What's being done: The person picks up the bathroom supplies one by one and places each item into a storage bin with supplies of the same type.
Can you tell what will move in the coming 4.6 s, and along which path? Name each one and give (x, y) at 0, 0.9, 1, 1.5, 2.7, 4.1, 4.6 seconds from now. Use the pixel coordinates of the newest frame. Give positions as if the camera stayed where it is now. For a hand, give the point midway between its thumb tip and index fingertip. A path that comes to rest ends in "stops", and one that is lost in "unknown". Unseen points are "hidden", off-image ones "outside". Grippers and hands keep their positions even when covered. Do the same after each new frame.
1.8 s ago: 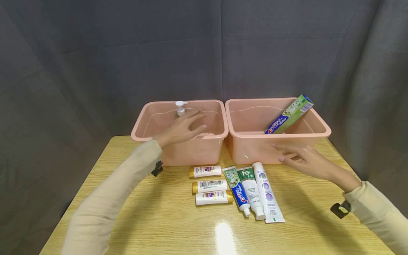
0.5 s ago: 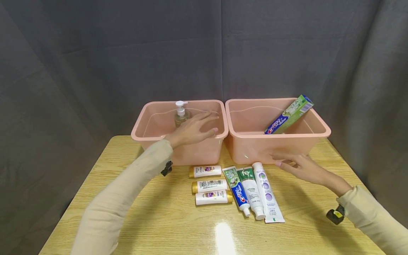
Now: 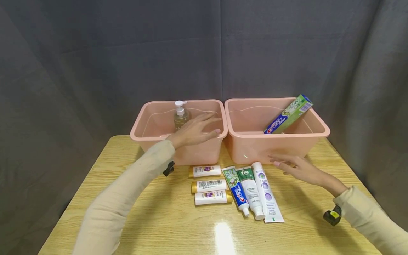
left hand: (220, 125) (226, 126) stops
right hand: (270, 159) (266, 164) (266, 165) (265, 165) (263, 166) (258, 170) (256, 169)

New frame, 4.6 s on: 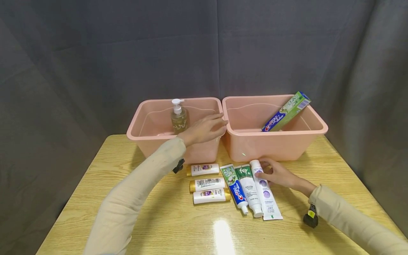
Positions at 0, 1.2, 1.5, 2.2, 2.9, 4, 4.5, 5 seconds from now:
white toothpaste tube with purple circles: (265, 191) (267, 192) (269, 192) (269, 192) (269, 191) (270, 189) (269, 186) (269, 181)
right hand: (254, 167) (253, 173) (254, 170) (255, 172) (257, 170) (258, 166) (257, 162) (258, 157)

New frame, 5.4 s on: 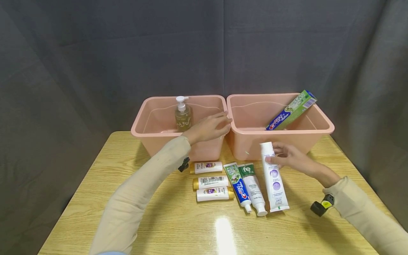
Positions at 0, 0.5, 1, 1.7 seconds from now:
white toothpaste tube with purple circles: (275, 177) (276, 172) (278, 168) (280, 156)
right hand: (264, 154) (267, 149) (269, 143) (275, 132)

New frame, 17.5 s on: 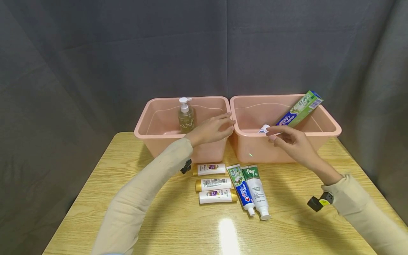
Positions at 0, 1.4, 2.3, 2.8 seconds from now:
right hand: (267, 135) (256, 152) (252, 162) (254, 167)

